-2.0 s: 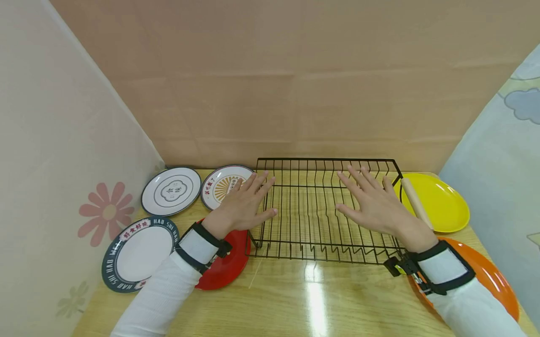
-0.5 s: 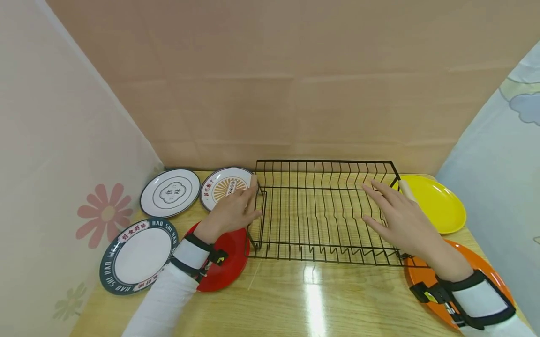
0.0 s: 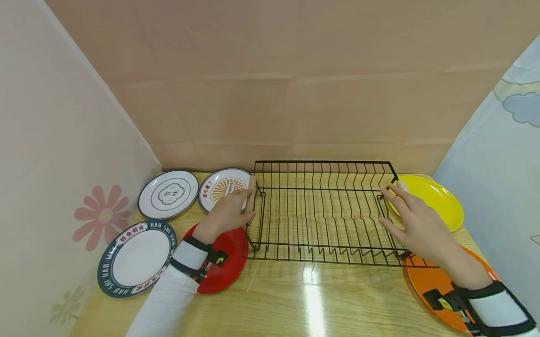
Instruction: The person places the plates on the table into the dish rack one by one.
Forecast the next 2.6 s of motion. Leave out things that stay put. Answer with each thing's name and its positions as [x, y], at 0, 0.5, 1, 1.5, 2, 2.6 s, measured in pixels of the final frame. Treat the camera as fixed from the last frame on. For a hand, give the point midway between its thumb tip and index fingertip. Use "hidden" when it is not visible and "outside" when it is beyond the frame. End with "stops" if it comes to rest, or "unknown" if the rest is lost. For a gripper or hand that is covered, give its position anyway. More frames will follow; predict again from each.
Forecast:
right hand: [387, 206] [408, 206] [424, 208] [442, 211] [456, 224] [465, 236]

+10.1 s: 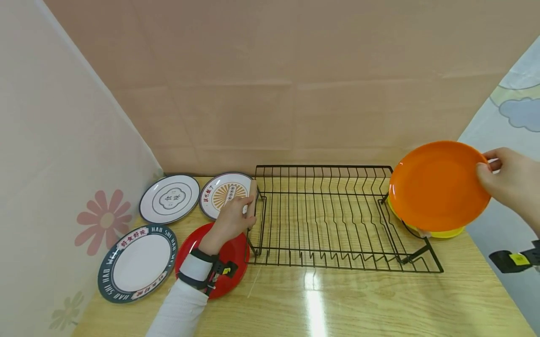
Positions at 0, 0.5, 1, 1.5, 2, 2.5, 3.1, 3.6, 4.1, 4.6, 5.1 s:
orange plate: [440, 186] [428, 190] [424, 195] [418, 199] [415, 200] [412, 202] [406, 206] stops
right hand: [496, 164] [475, 164] [461, 167] [451, 169] [447, 171] [444, 175] [437, 180] [435, 181] [433, 180] stops

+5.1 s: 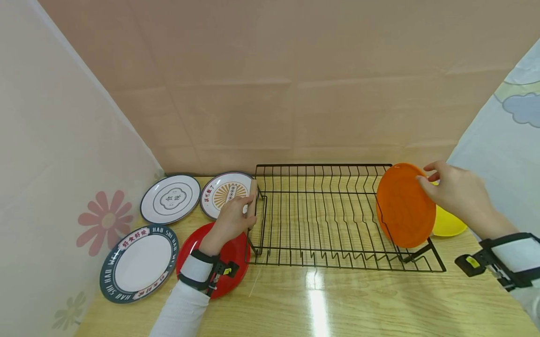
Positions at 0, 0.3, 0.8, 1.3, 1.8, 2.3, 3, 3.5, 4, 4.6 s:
right hand: [432, 177] [430, 177] [426, 177] [429, 176] [435, 175] [438, 176] [438, 177] [436, 179] [431, 177] [418, 179]

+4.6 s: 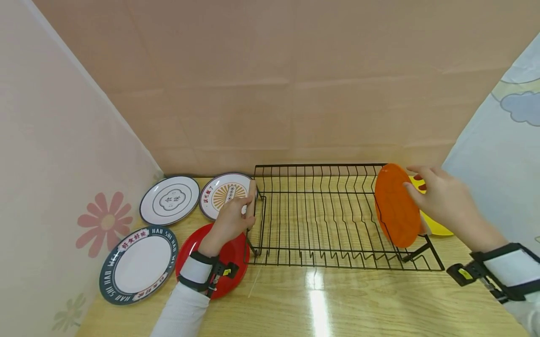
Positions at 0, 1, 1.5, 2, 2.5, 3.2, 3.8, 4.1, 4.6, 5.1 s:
orange plate: [397, 206] [387, 207] stops
right hand: [416, 179] [391, 181] [389, 182] [402, 178] [429, 186] [440, 210] [435, 228] [431, 227] [425, 227] [426, 227]

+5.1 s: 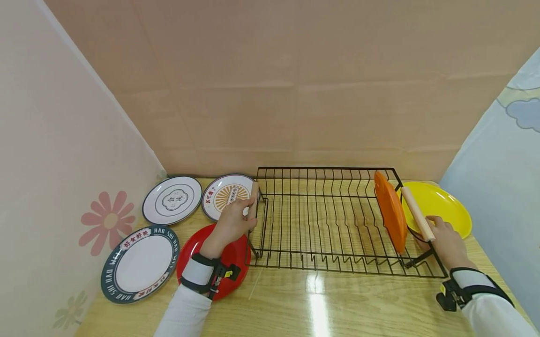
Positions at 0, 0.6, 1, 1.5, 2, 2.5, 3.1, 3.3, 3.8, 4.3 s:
yellow plate: [434, 210] [434, 210] [435, 211] [437, 211] [435, 210] [438, 209] [443, 208] [446, 206] [456, 199] [459, 191]
right hand: [430, 232] [430, 232] [434, 234] [439, 233] [435, 231] [439, 231] [448, 227] [453, 226] [463, 218] [467, 212]

